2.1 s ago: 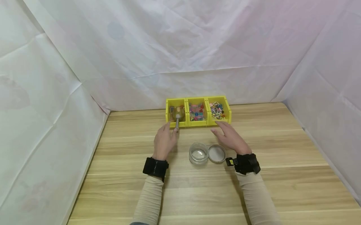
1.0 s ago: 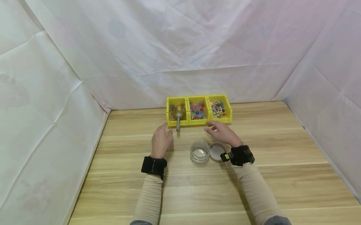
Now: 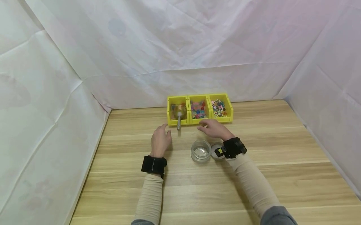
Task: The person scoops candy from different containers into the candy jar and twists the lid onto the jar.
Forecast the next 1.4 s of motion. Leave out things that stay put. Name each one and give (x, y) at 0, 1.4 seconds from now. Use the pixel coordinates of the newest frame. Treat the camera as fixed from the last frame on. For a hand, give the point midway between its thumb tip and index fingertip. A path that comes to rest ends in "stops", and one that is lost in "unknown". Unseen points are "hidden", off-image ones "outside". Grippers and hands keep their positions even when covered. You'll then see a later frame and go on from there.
right hand: (198, 126) (189, 123)

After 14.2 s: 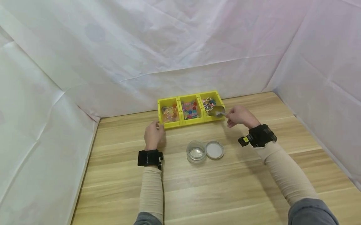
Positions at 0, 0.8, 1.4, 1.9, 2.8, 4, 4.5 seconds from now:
right hand: (227, 118) (223, 118) (219, 113) (219, 117) (223, 115) (218, 115) (220, 116)

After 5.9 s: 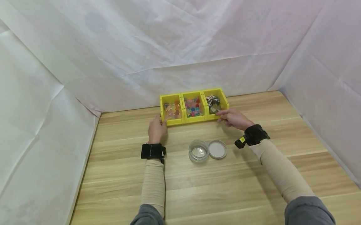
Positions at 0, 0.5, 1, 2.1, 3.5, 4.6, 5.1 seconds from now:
metal candy scoop: (215, 109) (216, 109) (217, 108) (219, 107) (219, 107) (225, 111) (224, 113)
right hand: (219, 116) (221, 115) (224, 115) (226, 116) (227, 119) (235, 123) (238, 126)

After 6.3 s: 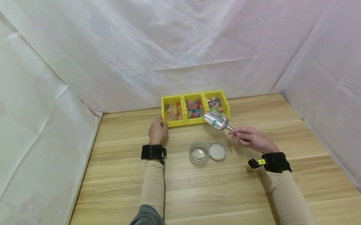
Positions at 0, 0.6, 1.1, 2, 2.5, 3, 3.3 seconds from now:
metal candy scoop: (218, 121) (215, 123) (214, 125) (212, 128) stops
left hand: (164, 120) (165, 120) (165, 120) (166, 127) (168, 131) (177, 136) (181, 139)
right hand: (235, 135) (233, 137) (231, 139) stops

